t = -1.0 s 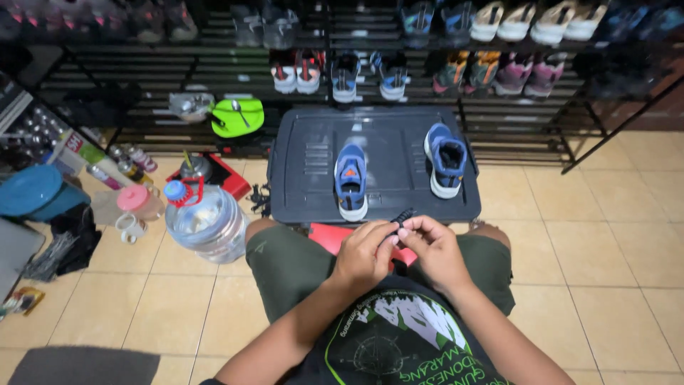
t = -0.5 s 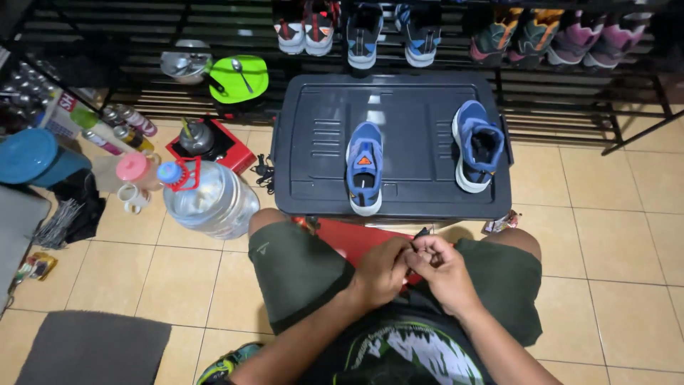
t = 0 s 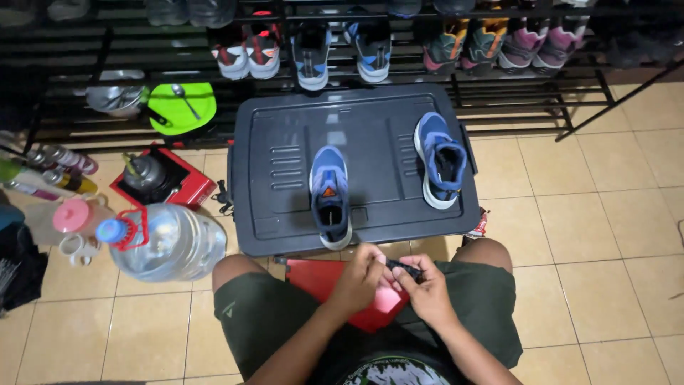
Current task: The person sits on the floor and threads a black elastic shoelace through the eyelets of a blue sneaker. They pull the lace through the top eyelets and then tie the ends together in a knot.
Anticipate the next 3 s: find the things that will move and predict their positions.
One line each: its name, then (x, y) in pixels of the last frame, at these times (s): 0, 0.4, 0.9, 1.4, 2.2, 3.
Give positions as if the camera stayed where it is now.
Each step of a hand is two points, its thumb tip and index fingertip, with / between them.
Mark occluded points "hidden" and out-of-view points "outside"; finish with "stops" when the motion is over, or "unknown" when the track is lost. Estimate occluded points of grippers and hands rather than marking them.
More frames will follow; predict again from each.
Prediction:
black bundled shoelace: (402, 268) (413, 260) (397, 228) (371, 212) hidden hidden
blue sneaker with white sole: (330, 197) (344, 193) (363, 203) (365, 203) (364, 197) (370, 199)
blue sneaker with white sole: (439, 159) (439, 159) (439, 159) (439, 159) (465, 179) (411, 201)
left hand: (382, 258)/(382, 262) (339, 210)/(339, 190) (362, 215)/(361, 193) (364, 196)/(366, 187) (383, 246)/(378, 231) (390, 252)/(383, 238)
right hand: (397, 271)/(401, 264) (415, 265)/(415, 253) (388, 231)/(391, 220) (368, 231)/(373, 212) (459, 223)/(463, 207) (405, 262)/(404, 237)

